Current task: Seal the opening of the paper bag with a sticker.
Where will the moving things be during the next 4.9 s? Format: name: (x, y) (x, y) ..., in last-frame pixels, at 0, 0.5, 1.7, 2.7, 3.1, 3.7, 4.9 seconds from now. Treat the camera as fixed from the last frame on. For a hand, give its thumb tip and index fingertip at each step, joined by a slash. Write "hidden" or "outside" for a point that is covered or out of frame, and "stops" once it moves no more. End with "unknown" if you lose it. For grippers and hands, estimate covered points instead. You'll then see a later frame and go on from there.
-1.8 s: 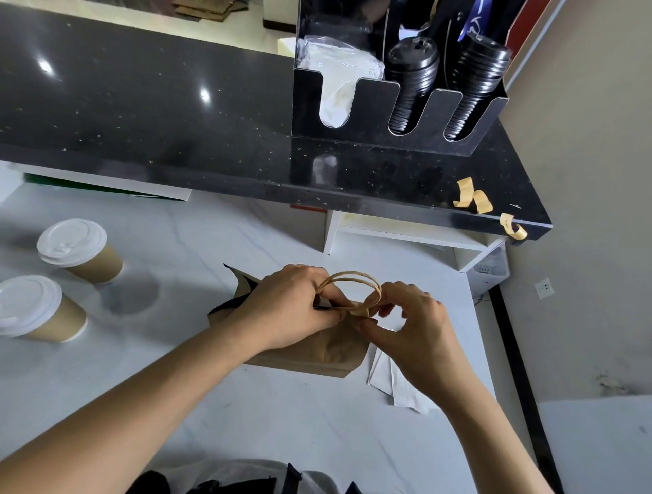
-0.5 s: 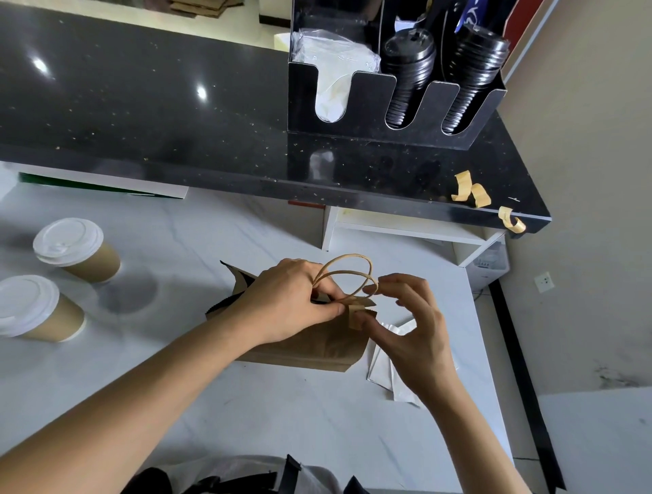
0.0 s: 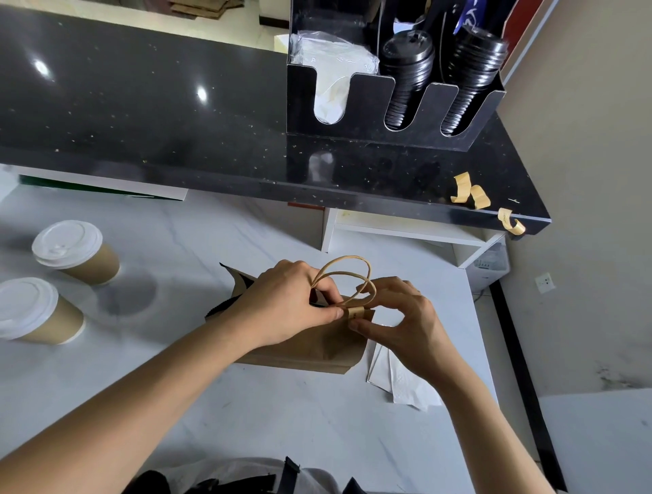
brown paper bag with handles: (309, 340) (310, 340) (310, 333) (296, 329) (302, 331) (295, 338) (307, 336)
tan sticker with round logo: (461, 187) (461, 187) (460, 187) (434, 164) (402, 168) (318, 197) (233, 312)
left hand: (345, 308)/(342, 309) (345, 308)/(344, 304) (305, 314)/(315, 291) (245, 309)/(258, 287) (246, 304)/(259, 290) (239, 313)/(246, 295) (234, 323)/(211, 319)
right hand: (350, 323)/(354, 308) (354, 314)/(354, 308) (467, 180)/(464, 181) (432, 166)/(435, 166) (408, 179)/(407, 176) (353, 233)/(328, 212) (253, 314)/(258, 326)

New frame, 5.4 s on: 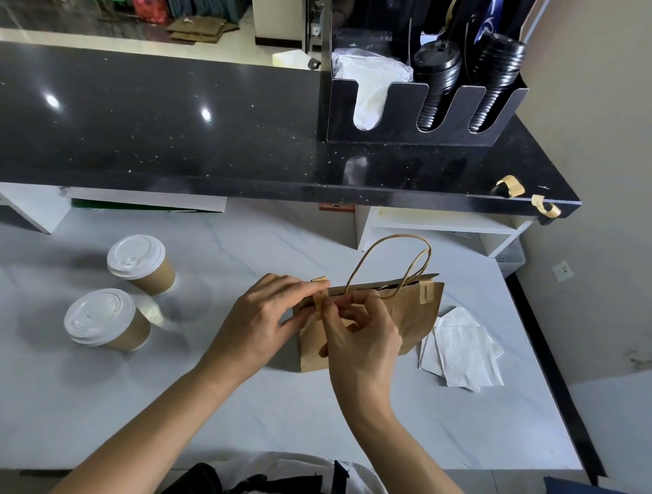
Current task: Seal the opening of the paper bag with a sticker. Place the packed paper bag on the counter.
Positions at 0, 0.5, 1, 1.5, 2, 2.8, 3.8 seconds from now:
brown paper bag with handles: (385, 316) (386, 316) (383, 320) (381, 323) (377, 322) (371, 327) (349, 305)
tan sticker with text: (427, 292) (427, 292) (427, 292) (427, 292) (427, 292) (427, 292) (396, 237)
tan sticker with round logo: (320, 292) (321, 304) (322, 308) (326, 314) (320, 306) (322, 306) (276, 262)
left hand: (310, 312)/(323, 282) (311, 310)/(321, 290) (317, 309)/(322, 294) (321, 302)/(323, 293) (323, 313)/(321, 289) (333, 321)/(311, 272) (334, 363)/(273, 310)
right hand: (328, 299)/(334, 304) (324, 305)/(331, 311) (321, 320)/(333, 321) (326, 326)/(350, 340) (325, 334)/(348, 342) (420, 320)/(440, 324) (394, 328)/(414, 271)

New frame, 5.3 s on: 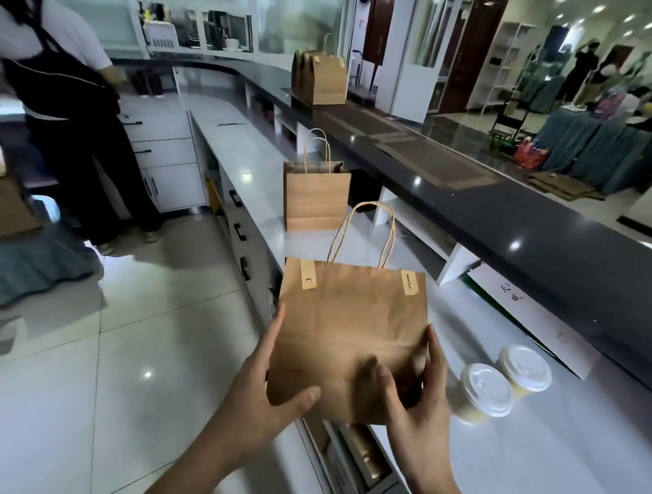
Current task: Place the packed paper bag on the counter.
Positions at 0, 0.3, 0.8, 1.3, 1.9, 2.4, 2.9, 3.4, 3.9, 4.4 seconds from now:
brown paper bag with handles: (351, 338) (296, 289) (254, 208) (203, 162) (190, 115) (236, 81) (269, 67) (286, 54) (296, 50) (314, 61)
tan sticker with text: (410, 282) (338, 235) (278, 158) (222, 120) (205, 79) (251, 53) (286, 45) (307, 40) (318, 39) (333, 49)
tan sticker with round logo: (309, 275) (259, 245) (219, 182) (179, 140) (175, 98) (224, 67) (261, 57) (291, 50) (307, 48) (323, 60)
left hand: (318, 388)/(280, 303) (276, 340)/(236, 271) (239, 244)/(201, 198) (191, 194)/(161, 152) (185, 145)/(162, 109) (233, 108)/(217, 77) (266, 98)/(256, 70) (291, 92)/(285, 64) (306, 91)/(303, 63) (321, 102)/(321, 77)
right hand: (377, 369)/(426, 323) (327, 314)/(363, 276) (278, 226)/(306, 197) (232, 184)/(256, 158) (218, 130)/(241, 118) (262, 94)/(278, 86) (295, 81)/(310, 77) (325, 76)/(339, 78) (340, 71)/(350, 77) (355, 83)/(360, 84)

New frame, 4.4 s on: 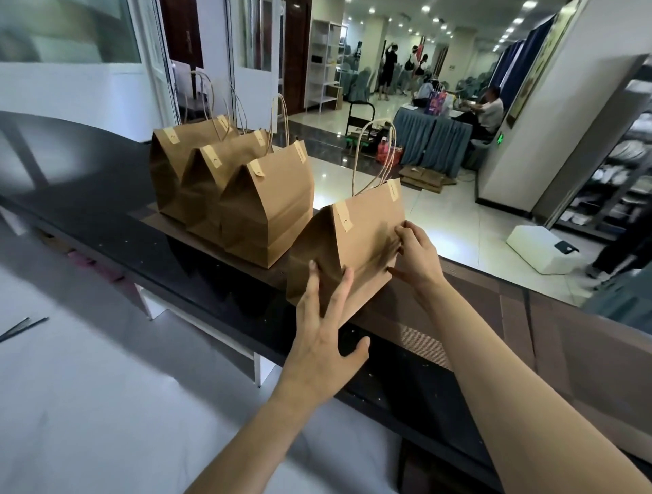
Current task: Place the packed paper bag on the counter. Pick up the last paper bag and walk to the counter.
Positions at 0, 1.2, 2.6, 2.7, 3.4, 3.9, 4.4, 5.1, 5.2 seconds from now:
brown paper bag with handles: (348, 250) (321, 221) (364, 270) (364, 270) (364, 270) hidden hidden hidden hidden
tan sticker with text: (393, 189) (352, 166) (411, 207) (411, 207) hidden hidden hidden hidden hidden
tan sticker with round logo: (344, 216) (324, 196) (365, 234) (365, 234) hidden hidden hidden hidden hidden
left hand: (370, 336)/(350, 267) (351, 301)/(334, 243) (582, 489)/(581, 398) outside/(639, 447) outside outside outside outside outside
right hand: (399, 230)/(399, 222) (352, 213)/(361, 204) outside outside outside outside unknown

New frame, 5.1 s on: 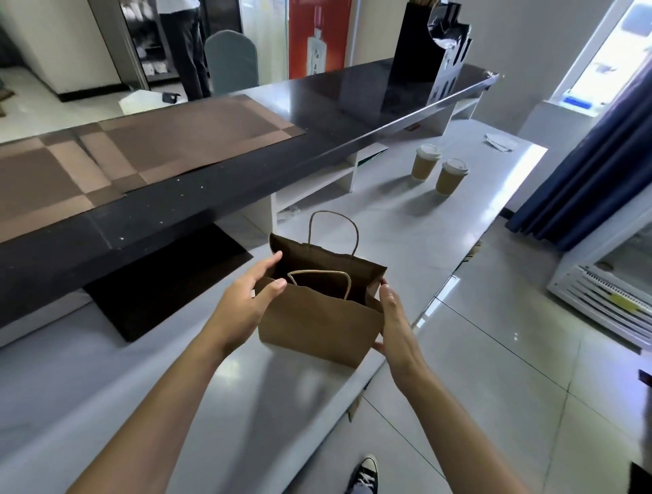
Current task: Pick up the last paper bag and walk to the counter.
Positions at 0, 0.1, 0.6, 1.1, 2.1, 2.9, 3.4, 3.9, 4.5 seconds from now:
brown paper bag with cup tray inside: (323, 306) (328, 305) (388, 288) (458, 270) (497, 216) (437, 188) (430, 190) (436, 184) (438, 182)
left hand: (282, 276)/(283, 250) (293, 277)/(290, 248) (375, 259)/(363, 229) (478, 243)/(456, 214) (511, 185)/(496, 163) (452, 160)/(430, 156) (438, 167)/(437, 159) (457, 162)/(435, 156) (468, 167)/(434, 148)
right hand: (388, 281)/(377, 272) (393, 281)/(382, 271) (465, 261)/(456, 255) (547, 244)/(531, 237) (566, 183)/(554, 186) (484, 148)/(466, 149) (469, 153)/(455, 151) (468, 143)/(459, 139) (456, 173)/(448, 158)

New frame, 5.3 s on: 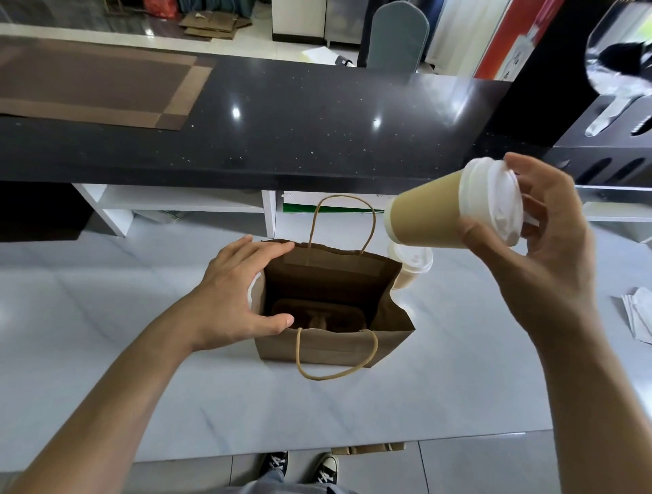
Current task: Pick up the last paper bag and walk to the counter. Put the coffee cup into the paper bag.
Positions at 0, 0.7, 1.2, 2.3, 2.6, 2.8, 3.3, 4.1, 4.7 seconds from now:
brown paper bag with cup tray inside: (329, 309) (327, 313) (314, 321) (321, 306) (321, 306) (321, 306) (327, 303) (331, 303) (334, 300)
paper coffee cup with white lid: (455, 207) (327, 232) (315, 277) (285, 313) (283, 314) (283, 313) (292, 303) stops
paper coffee cup with white lid: (411, 262) (411, 262) (411, 262) (411, 262) (411, 262) (411, 262) (411, 262) (407, 256) (419, 242)
left hand: (292, 320)/(292, 243) (294, 323)/(290, 246) (290, 327)/(283, 238) (291, 325)/(283, 233) (290, 325)/(281, 235) (290, 322)/(282, 239) (287, 312)/(286, 241) (287, 299)/(298, 256) (310, 315)/(309, 257)
right hand: (464, 226)/(505, 162) (356, 280)/(366, 176) (318, 320)/(297, 245) (287, 321)/(260, 292) (283, 324)/(260, 293) (284, 326)/(264, 292) (335, 281)/(322, 256) (396, 268)/(411, 231) (406, 251)/(431, 214)

